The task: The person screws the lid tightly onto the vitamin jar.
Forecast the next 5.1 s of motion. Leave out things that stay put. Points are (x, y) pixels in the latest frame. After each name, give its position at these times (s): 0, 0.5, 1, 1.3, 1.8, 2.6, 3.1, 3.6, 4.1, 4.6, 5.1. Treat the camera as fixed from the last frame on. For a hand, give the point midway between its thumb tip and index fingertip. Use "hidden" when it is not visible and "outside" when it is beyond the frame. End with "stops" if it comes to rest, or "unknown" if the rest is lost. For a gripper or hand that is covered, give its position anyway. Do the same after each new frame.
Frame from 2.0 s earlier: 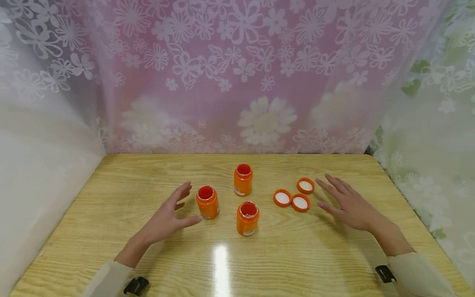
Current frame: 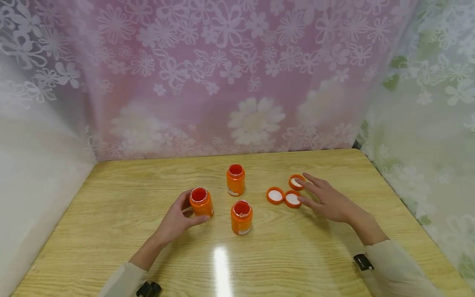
orange jar lid with white liner: (292, 199) (292, 199) (292, 199) (292, 199) (292, 199) (292, 198) (292, 198) (292, 198) (288, 190) (277, 176) (249, 174)
right hand: (302, 190) (299, 191) (300, 193) (296, 193) (292, 195) (291, 198) (291, 198) (291, 198) (287, 191) (274, 178) (248, 177)

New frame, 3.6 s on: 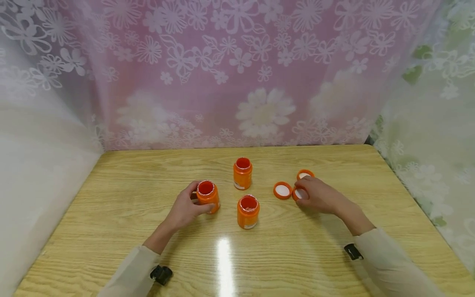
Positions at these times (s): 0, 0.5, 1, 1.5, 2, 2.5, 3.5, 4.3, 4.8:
orange jar lid with white liner: (301, 194) (297, 186) (286, 172) (257, 169) (230, 172) (219, 171) (210, 175) (205, 179) (203, 182)
right hand: (300, 194) (295, 187) (283, 174) (256, 172) (227, 174) (218, 174) (209, 175) (203, 182) (205, 186)

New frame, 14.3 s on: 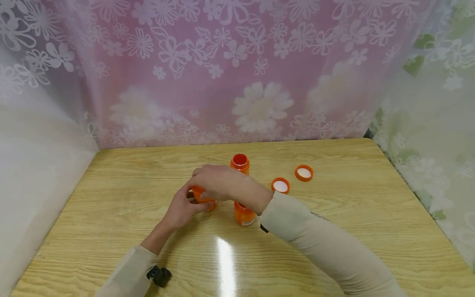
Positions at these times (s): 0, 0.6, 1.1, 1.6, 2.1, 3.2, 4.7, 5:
left hand: (214, 192) (214, 193) (212, 192) (209, 187) (205, 185) (251, 202) (256, 204) (256, 207)
right hand: (200, 193) (202, 194) (201, 194) (198, 189) (248, 159) (282, 174) (277, 187) (277, 189)

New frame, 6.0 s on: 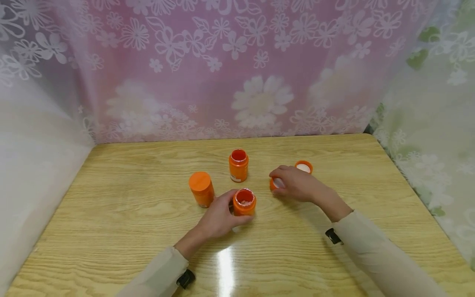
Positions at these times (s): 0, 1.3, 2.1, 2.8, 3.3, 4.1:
orange jar lid with white liner: (278, 183) (252, 178) (245, 187) (245, 191) (244, 195) (243, 197)
right hand: (276, 184) (249, 179) (250, 191) (251, 196) (248, 200) (241, 203)

